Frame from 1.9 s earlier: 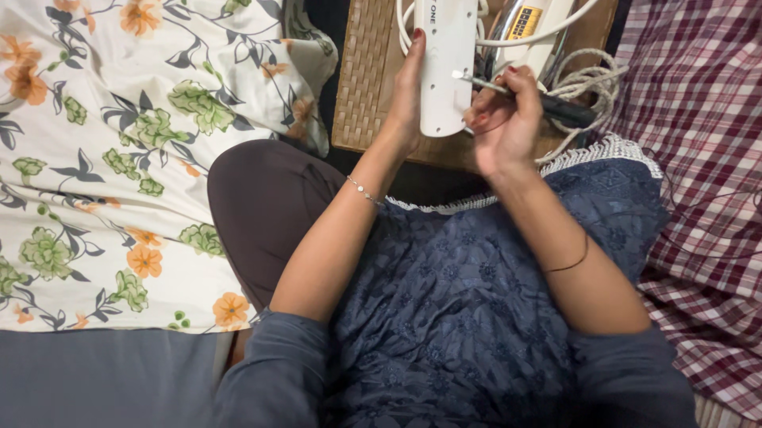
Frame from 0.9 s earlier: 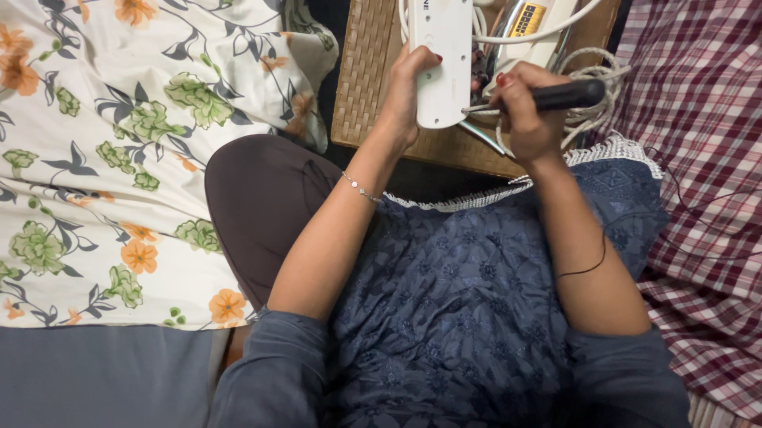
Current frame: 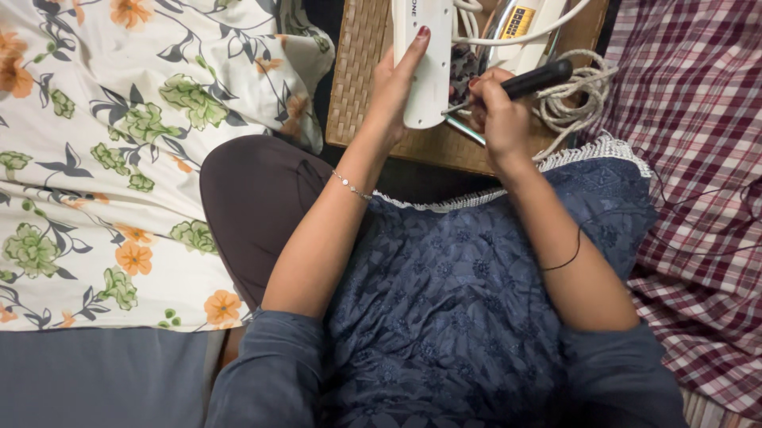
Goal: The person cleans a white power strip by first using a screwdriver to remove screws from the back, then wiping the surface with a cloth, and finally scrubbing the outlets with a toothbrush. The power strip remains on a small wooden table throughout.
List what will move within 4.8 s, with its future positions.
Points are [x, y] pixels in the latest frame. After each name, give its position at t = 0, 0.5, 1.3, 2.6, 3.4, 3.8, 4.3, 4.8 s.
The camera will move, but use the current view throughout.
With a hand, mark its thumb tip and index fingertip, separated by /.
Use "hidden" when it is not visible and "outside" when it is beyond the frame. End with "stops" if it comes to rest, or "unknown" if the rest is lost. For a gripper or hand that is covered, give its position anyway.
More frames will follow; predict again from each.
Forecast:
black-handled screwdriver: [516, 87] [519, 88] [545, 89] [521, 114] [528, 86] [536, 79] [532, 79] [530, 91]
left hand: [425, 33]/[432, 43] [424, 35]/[436, 43] [421, 25]/[446, 31] [431, 32]/[449, 37] [425, 33]/[441, 44] stops
right hand: [480, 85]/[481, 94] [492, 76]/[491, 93] [500, 74]/[502, 95] [460, 122]/[485, 117] [478, 74]/[488, 99] [493, 63]/[500, 83] [477, 98]/[482, 93] [460, 87]/[487, 108]

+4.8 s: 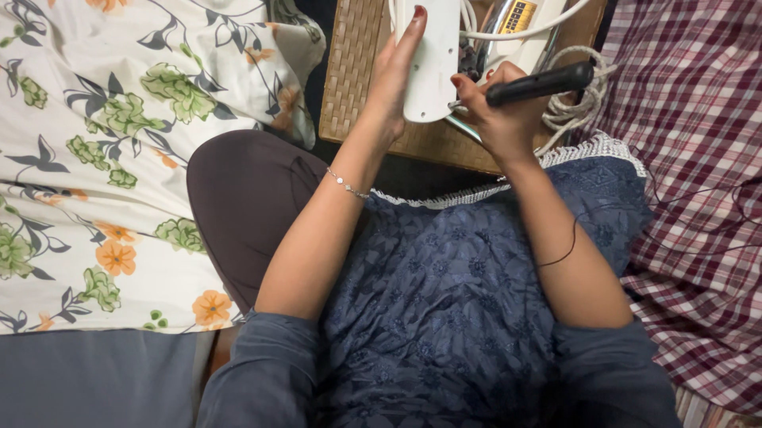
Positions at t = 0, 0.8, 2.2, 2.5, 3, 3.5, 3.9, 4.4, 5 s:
black-handled screwdriver: [527, 87] [524, 67] [548, 59] [528, 74] [504, 107] [478, 115] [496, 81] [496, 62] [497, 89]
left hand: [419, 22]/[433, 30] [421, 21]/[441, 25] [423, 21]/[442, 29] [422, 20]/[441, 23] [419, 19]/[439, 21] [421, 22]/[436, 27] [429, 30]/[440, 30] [420, 21]/[428, 29] [434, 25]/[447, 24]
right hand: [457, 80]/[483, 103] [460, 91]/[473, 94] [493, 71]/[496, 77] [463, 91]/[465, 92] [439, 112]/[446, 108] [428, 111]/[455, 130] [442, 95]/[443, 118] [442, 88]/[442, 120] [438, 108]/[460, 120]

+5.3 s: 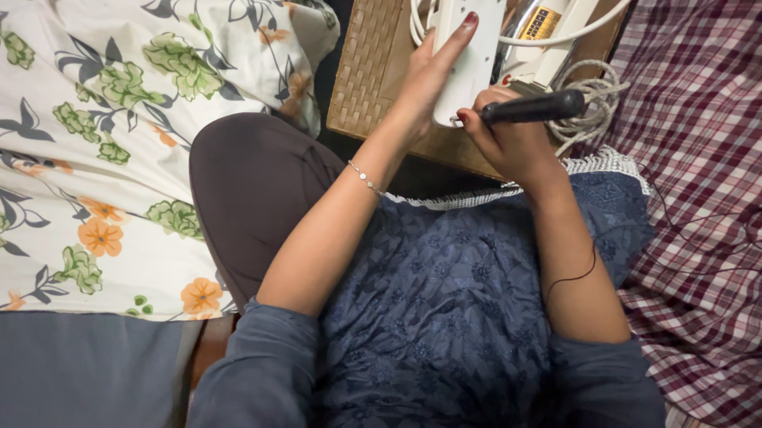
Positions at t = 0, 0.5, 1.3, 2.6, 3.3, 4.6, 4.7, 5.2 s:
white power strip: [469, 51] [465, 50] [464, 40] [442, 37] [441, 37] [447, 35] stops
black-handled screwdriver: [523, 109] [519, 103] [543, 70] [432, 123] [438, 125] stops
maroon and grey patterned cloth: [491, 68] [491, 68] [491, 68] [491, 68] [491, 68] [486, 66] [485, 63] [503, 58]
left hand: [468, 27]/[473, 32] [466, 23]/[470, 29] [474, 37]/[470, 27] [437, 12]/[449, 10] [436, 11]/[444, 13] [439, 3]/[453, 8] [437, 3]/[448, 4] outside/[453, 2]
right hand: [461, 114]/[488, 123] [462, 106]/[475, 119] [506, 75]/[496, 92] [425, 130]/[436, 125] [452, 117]/[455, 110] [473, 86]/[474, 66] [471, 87]/[471, 68] [517, 54]/[504, 47]

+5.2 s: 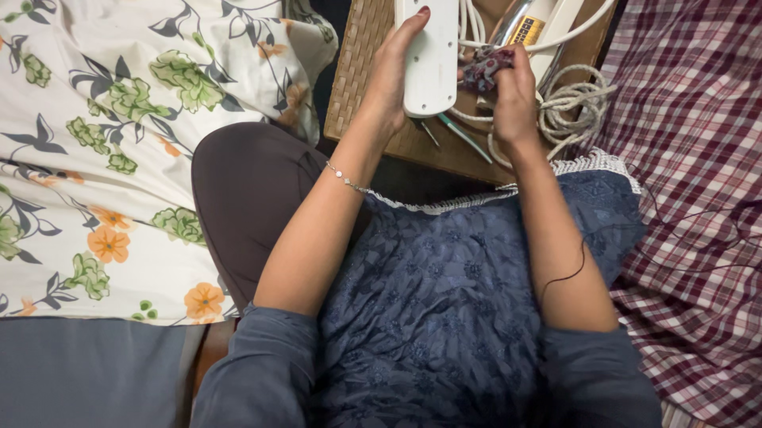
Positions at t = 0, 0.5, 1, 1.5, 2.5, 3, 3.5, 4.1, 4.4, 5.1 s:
maroon and grey patterned cloth: [486, 68] [453, 89] [448, 91] [466, 85] [454, 94] [490, 84] [435, 123] [446, 113] stops
left hand: [421, 15]/[438, 18] [420, 19]/[430, 18] [429, 25]/[428, 22] [435, 24]/[438, 25] [439, 29]/[441, 27] [441, 30]/[443, 26] [435, 24]/[443, 25] [435, 27]/[444, 25] [435, 29]/[447, 34] [424, 27]/[433, 30]
right hand: [502, 64]/[489, 58] [449, 107]/[460, 82] [452, 108]/[457, 82] [467, 90]/[469, 70] [446, 102]/[456, 88] [485, 86]/[498, 64] [429, 124]/[436, 104] [441, 117]/[446, 96] [447, 120]/[448, 98] [433, 117]/[448, 99]

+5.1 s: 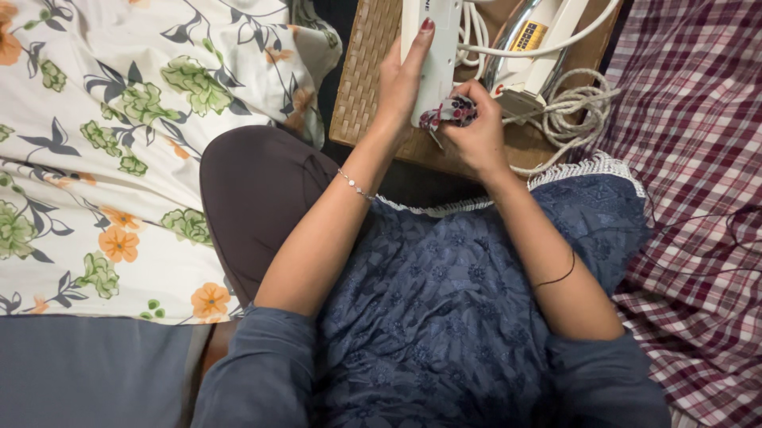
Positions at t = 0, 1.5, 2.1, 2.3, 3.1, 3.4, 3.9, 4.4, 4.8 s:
white power strip: [435, 51] [452, 46] [463, 36] [452, 39] [492, 48] [492, 51] [495, 48] [500, 55] [513, 64]
maroon and grey patterned cloth: [450, 113] [482, 77] [458, 91] [456, 95] [510, 80] [511, 80] [497, 77] [507, 70] [547, 67]
left hand: [426, 32]/[436, 35] [427, 39]/[448, 44] [428, 49]/[447, 53] [414, 46]/[438, 58] [467, 68]/[469, 68] [468, 73]/[470, 67] [459, 70]/[465, 72] [494, 108]/[480, 79] [491, 132]/[486, 82]
right hand: [437, 120]/[452, 102] [467, 79]/[468, 57] [441, 98]/[450, 66] [441, 108]/[448, 62] [503, 69]/[500, 54] [505, 67]/[503, 57] [473, 82]/[496, 47] [512, 58]/[498, 56] [547, 51]/[545, 37]

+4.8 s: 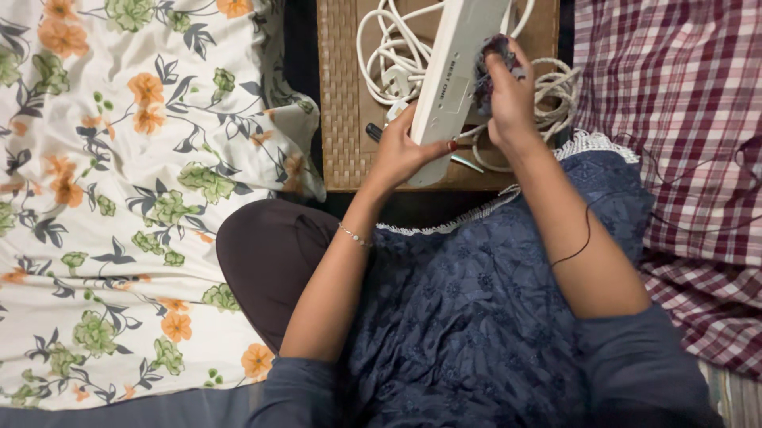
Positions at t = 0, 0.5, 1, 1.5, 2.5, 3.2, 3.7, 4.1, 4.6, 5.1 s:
white power strip: [454, 81] [438, 85] [450, 86] [449, 87] [444, 92] [449, 92] [447, 93] [452, 99] [459, 107] [482, 98]
maroon and grey patterned cloth: [495, 69] [475, 84] [468, 89] [460, 87] [479, 79] [517, 46] [505, 49] [532, 42] [537, 47] [560, 24]
left hand: [453, 144]/[438, 102] [443, 116]/[421, 104] [451, 126]/[425, 104] [447, 127]/[419, 107] [449, 125]/[425, 105] [449, 129]/[432, 109] [448, 140]/[427, 101] [451, 152]/[438, 111] [456, 157]/[444, 123] [455, 158]/[441, 123]
right hand: [488, 56]/[483, 45] [464, 68]/[461, 64] [447, 85]/[466, 52] [438, 94]/[459, 52] [475, 56]/[464, 59] [509, 63]/[533, 19] [490, 41]/[507, 10] [516, 36]/[526, 32] [521, 42]/[528, 35] [552, 35]/[547, 11]

